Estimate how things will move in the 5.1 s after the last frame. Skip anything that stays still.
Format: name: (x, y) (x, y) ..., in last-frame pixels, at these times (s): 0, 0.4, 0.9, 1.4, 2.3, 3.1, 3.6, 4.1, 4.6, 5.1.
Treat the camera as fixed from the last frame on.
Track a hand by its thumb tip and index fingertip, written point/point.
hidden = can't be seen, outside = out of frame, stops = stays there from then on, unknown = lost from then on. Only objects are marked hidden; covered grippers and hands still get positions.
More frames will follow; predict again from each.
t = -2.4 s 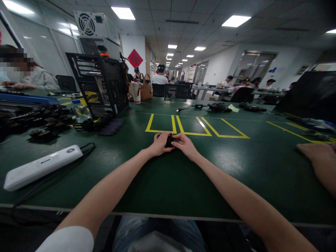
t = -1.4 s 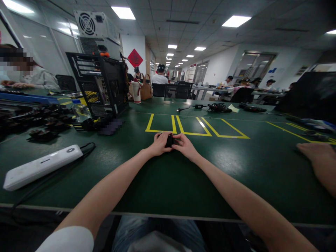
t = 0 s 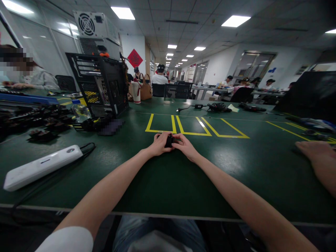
small black plastic device: (169, 141) (169, 140) (169, 140) (168, 140) (158, 205) (117, 246) (51, 181) (73, 171) (153, 139) (170, 141)
left hand: (173, 149)/(174, 135) (173, 149)/(173, 135) (173, 148)/(173, 135) (173, 146)/(171, 135) (151, 218)/(167, 186) unknown
right hand: (174, 146)/(173, 138) (174, 144)/(173, 136) (174, 145)/(173, 137) (175, 147)/(173, 139) (165, 220)/(161, 189) outside/(131, 219) unknown

